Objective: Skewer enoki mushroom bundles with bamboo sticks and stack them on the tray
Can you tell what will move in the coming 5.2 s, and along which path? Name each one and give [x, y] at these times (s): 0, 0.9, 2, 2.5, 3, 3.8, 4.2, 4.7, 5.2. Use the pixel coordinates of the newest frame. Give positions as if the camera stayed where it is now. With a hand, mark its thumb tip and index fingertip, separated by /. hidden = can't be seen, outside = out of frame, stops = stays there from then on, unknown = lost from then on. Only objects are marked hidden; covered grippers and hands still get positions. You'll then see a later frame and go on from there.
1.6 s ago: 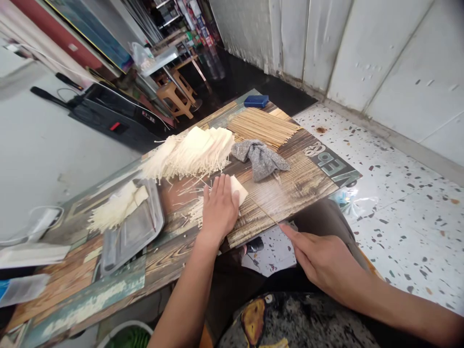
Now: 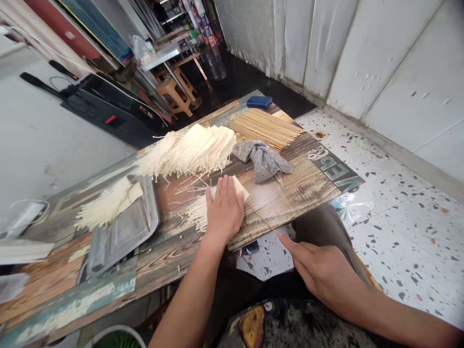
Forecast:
bamboo skewer: [264, 219] [263, 219] [262, 218] [260, 217] [258, 218] [259, 217] [256, 215] [254, 213] [252, 211]
right hand: [297, 254]/[276, 235] [296, 253]/[277, 235] [293, 253]/[273, 235] [291, 250]/[274, 232] [286, 251]/[269, 230] [289, 248]/[271, 229] [285, 247]/[268, 228] [285, 246]/[264, 225] [277, 240]/[259, 221]

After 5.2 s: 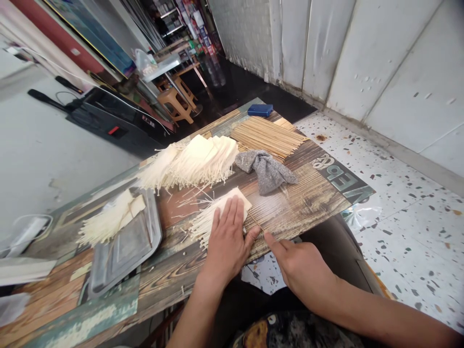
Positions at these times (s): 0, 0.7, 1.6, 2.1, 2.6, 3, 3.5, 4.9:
bamboo skewer: [257, 224] [258, 224] [253, 221] [255, 221] [254, 223] [253, 222] [251, 221] [250, 218]
left hand: [257, 227]/[243, 200] [248, 221]/[233, 197] [249, 222]/[237, 198] stops
right hand: [285, 256]/[264, 235] [285, 253]/[265, 230] [275, 246]/[258, 229] [274, 245]/[260, 226] [274, 246]/[258, 226] [268, 247]/[257, 230] [266, 245]/[254, 228] [270, 238]/[255, 225]

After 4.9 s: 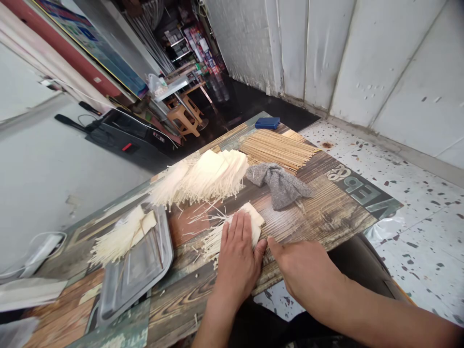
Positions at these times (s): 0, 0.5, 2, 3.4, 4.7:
enoki mushroom bundle: [235, 228] [236, 229] [235, 229] [236, 229] [193, 263]
bamboo skewer: [265, 236] [267, 236] [266, 236] [268, 235] [210, 285]
left hand: [262, 240]/[249, 215] [264, 239]/[248, 213] [263, 238]/[249, 213] [262, 238]/[249, 213] [116, 323]/[155, 250]
right hand: [289, 260]/[271, 243] [293, 261]/[272, 241] [290, 264]/[271, 245] [294, 263]/[272, 241] [243, 314]/[217, 292]

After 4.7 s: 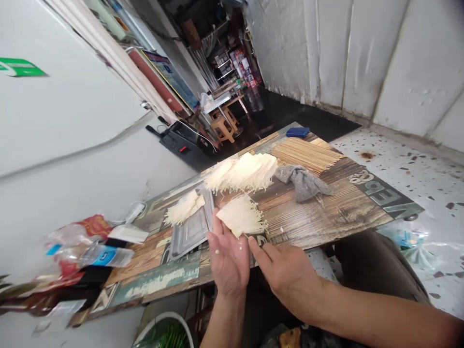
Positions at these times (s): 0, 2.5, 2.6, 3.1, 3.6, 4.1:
enoki mushroom bundle: [240, 216] [190, 205] stops
enoki mushroom bundle: [244, 168] [245, 167] [246, 167] [244, 169] [240, 170] [224, 177]
bamboo skewer: hidden hidden hidden hidden [315, 156] [313, 171]
left hand: [207, 230]/[219, 205] [258, 165]/[255, 160] [257, 165]/[255, 160] [256, 160]/[255, 153] [248, 155]/[246, 154] [221, 166]/[221, 166]
right hand: [267, 259]/[251, 240] [314, 164]/[317, 155] [315, 164]/[319, 155] [315, 163]/[317, 156] [314, 160]/[316, 154] [325, 178]/[319, 181]

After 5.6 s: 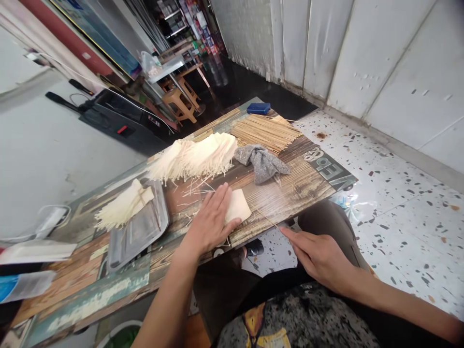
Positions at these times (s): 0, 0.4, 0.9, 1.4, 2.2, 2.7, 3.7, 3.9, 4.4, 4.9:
bamboo skewer: [267, 217] [264, 218] [262, 221] [261, 220] [261, 220] [260, 220] [256, 217] stops
left hand: [239, 219]/[233, 189] [238, 206]/[231, 184] [241, 206]/[234, 186] [242, 202]/[233, 186] unknown
right hand: [296, 244]/[278, 229] [292, 245]/[277, 231] [290, 246]/[276, 233] [289, 245]/[276, 232] [286, 244]/[274, 231] [284, 242]/[272, 231] [284, 245]/[267, 227] [281, 244]/[266, 228] [282, 245]/[266, 228] [278, 247]/[262, 229]

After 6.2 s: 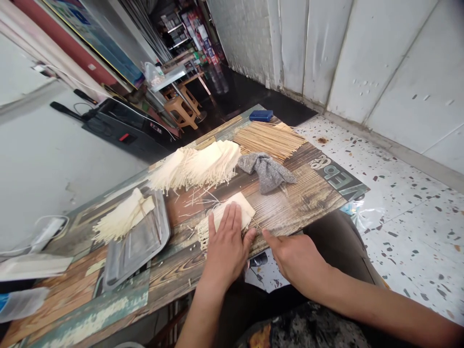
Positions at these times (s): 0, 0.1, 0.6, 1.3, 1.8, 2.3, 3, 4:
left hand: [252, 230]/[239, 205] [254, 230]/[240, 205] [255, 230]/[242, 206] [250, 228]/[243, 207] [245, 224]/[235, 201] stops
right hand: [278, 250]/[264, 231] [277, 250]/[263, 231] [279, 251]/[263, 232] [266, 242]/[255, 228] [281, 256]/[264, 235] [288, 263]/[264, 240] [285, 259]/[263, 236] [272, 241]/[258, 225]

